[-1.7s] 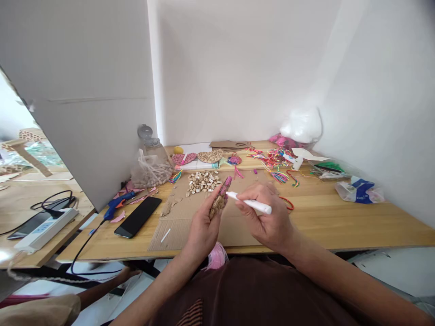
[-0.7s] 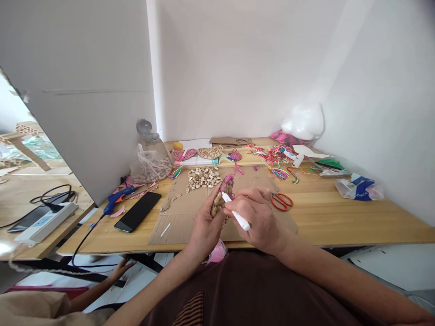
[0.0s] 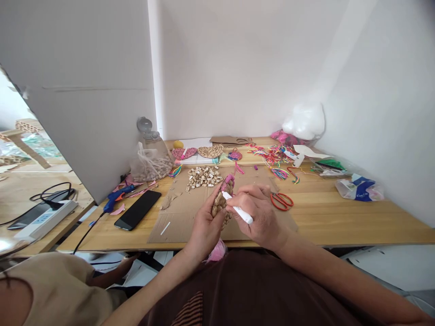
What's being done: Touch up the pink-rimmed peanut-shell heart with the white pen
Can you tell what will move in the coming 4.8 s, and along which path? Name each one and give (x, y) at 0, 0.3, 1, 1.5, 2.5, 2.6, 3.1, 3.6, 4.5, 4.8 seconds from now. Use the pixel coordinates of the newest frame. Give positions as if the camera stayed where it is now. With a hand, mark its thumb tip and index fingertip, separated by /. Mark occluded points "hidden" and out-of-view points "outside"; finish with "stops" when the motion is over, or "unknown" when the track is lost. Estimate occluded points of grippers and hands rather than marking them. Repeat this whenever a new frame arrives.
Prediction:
pink-rimmed peanut-shell heart with tassel: (223, 198) (222, 199) (223, 201) (226, 207) (228, 207) (228, 207) (230, 207) (229, 208) (223, 198) (225, 198)
white pen: (237, 208) (239, 209) (243, 203) (246, 193) (249, 187) (250, 187) (250, 187) (250, 188) (246, 189) (247, 184)
right hand: (230, 207)/(232, 207) (231, 205)/(233, 206) (235, 201)/(235, 203) (239, 193)/(238, 194) (241, 187)/(241, 189) (243, 187)/(241, 189) (243, 189)/(242, 192) (243, 189)/(241, 191) (237, 189)/(238, 192) (240, 184)/(240, 188)

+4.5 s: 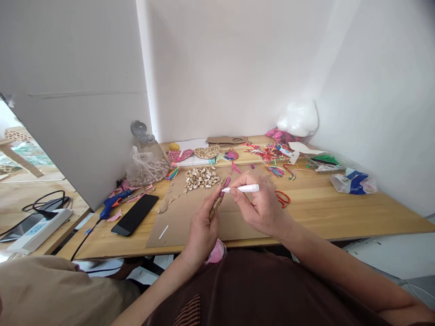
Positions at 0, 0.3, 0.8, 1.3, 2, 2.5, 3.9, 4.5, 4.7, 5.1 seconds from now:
pink-rimmed peanut-shell heart with tassel: (220, 198) (222, 199) (226, 211) stops
white pen: (241, 188) (242, 184) (242, 192) (242, 193) (238, 196) (239, 192) (240, 194) (240, 195) (237, 200) (236, 200)
left hand: (221, 208)/(221, 188) (225, 208)/(222, 188) (228, 209)/(219, 191) (229, 209)/(220, 191) (229, 210)/(219, 192) (229, 210)/(219, 191) (227, 210)/(218, 192) (228, 208)/(219, 190) stops
right hand: (232, 189)/(233, 192) (235, 184)/(236, 188) (236, 193)/(235, 193) (235, 195)/(235, 196) (233, 197)/(234, 198) (234, 195)/(235, 196) (235, 197)/(235, 196) (236, 198)/(235, 198) (235, 201)/(234, 201) (234, 201)/(234, 201)

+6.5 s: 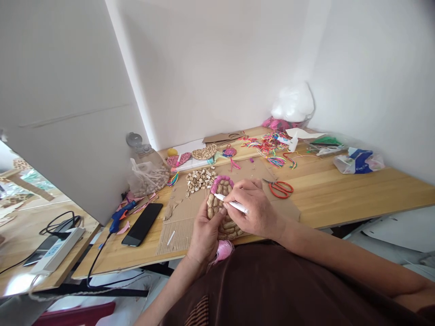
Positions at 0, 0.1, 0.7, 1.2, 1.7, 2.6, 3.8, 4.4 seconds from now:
pink-rimmed peanut-shell heart with tassel: (226, 212) (226, 212) (227, 210) (230, 210) (229, 210) (140, 188) hidden (201, 197)
white pen: (231, 203) (234, 198) (236, 193) (238, 189) (244, 189) (262, 191) stops
left hand: (227, 208)/(218, 193) (227, 208)/(217, 193) (227, 207)/(217, 190) (227, 206)/(217, 189) (223, 205)/(215, 192) (141, 196)/(133, 185) unknown
right hand: (231, 203)/(230, 206) (232, 200)/(232, 203) (233, 195)/(232, 196) (235, 191)/(233, 192) (241, 190)/(240, 189) (260, 196)/(253, 194) (259, 198)/(254, 198) (258, 198)/(254, 198)

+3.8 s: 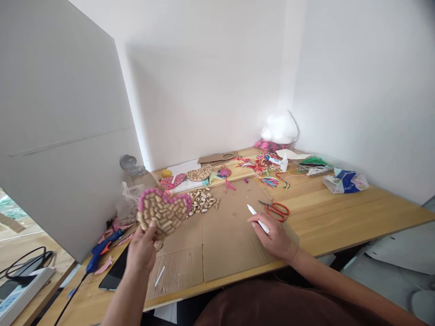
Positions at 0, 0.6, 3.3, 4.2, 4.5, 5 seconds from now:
pink-rimmed peanut-shell heart with tassel: hidden (195, 224) (221, 207) (223, 204) stops
right hand: (256, 223)/(250, 223) (255, 223)/(250, 223) (231, 203)/(232, 198) (232, 199)/(233, 193) stops

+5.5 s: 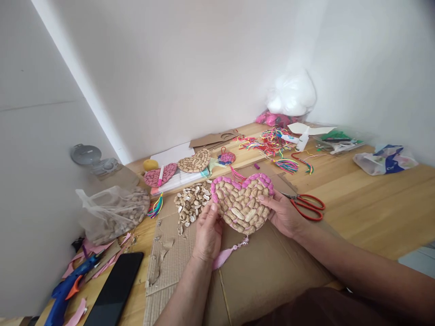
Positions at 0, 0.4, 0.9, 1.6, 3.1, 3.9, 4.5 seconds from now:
pink-rimmed peanut-shell heart with tassel: (243, 204) (239, 211) (237, 206) (233, 208) (237, 207) stops
white pen: hidden hidden hidden (235, 202) (240, 205) (239, 210) (236, 217)
left hand: (215, 203)/(219, 197) (233, 214)/(229, 202) (232, 212)/(227, 203) (234, 211)/(226, 198) (238, 214)/(230, 200) (239, 213)/(232, 205) (240, 217)/(234, 213)
right hand: (258, 196)/(253, 188) (256, 201)/(251, 191) (262, 191)/(260, 188) (231, 205)/(229, 203) (237, 207)/(235, 208) (236, 213)/(234, 214) (233, 221)/(230, 222)

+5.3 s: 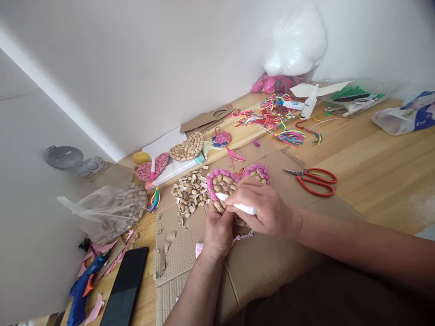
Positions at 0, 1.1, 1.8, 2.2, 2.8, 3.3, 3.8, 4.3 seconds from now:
white pen: (236, 203) (241, 181) (238, 185) (230, 187) (231, 182) (230, 182) (234, 182) (238, 194)
left hand: (236, 202)/(228, 192) (242, 206)/(227, 184) (240, 205)/(225, 183) (240, 205)/(222, 181) (240, 205)/(222, 181) (240, 205)/(222, 182) (237, 203)/(220, 181) (234, 200)/(224, 185)
right hand: (233, 207)/(229, 208) (227, 183)/(241, 188) (224, 182)/(237, 191) (216, 183)/(237, 194) (219, 176)/(242, 185) (218, 176)/(236, 186) (221, 178)/(241, 187) (233, 200)/(232, 198)

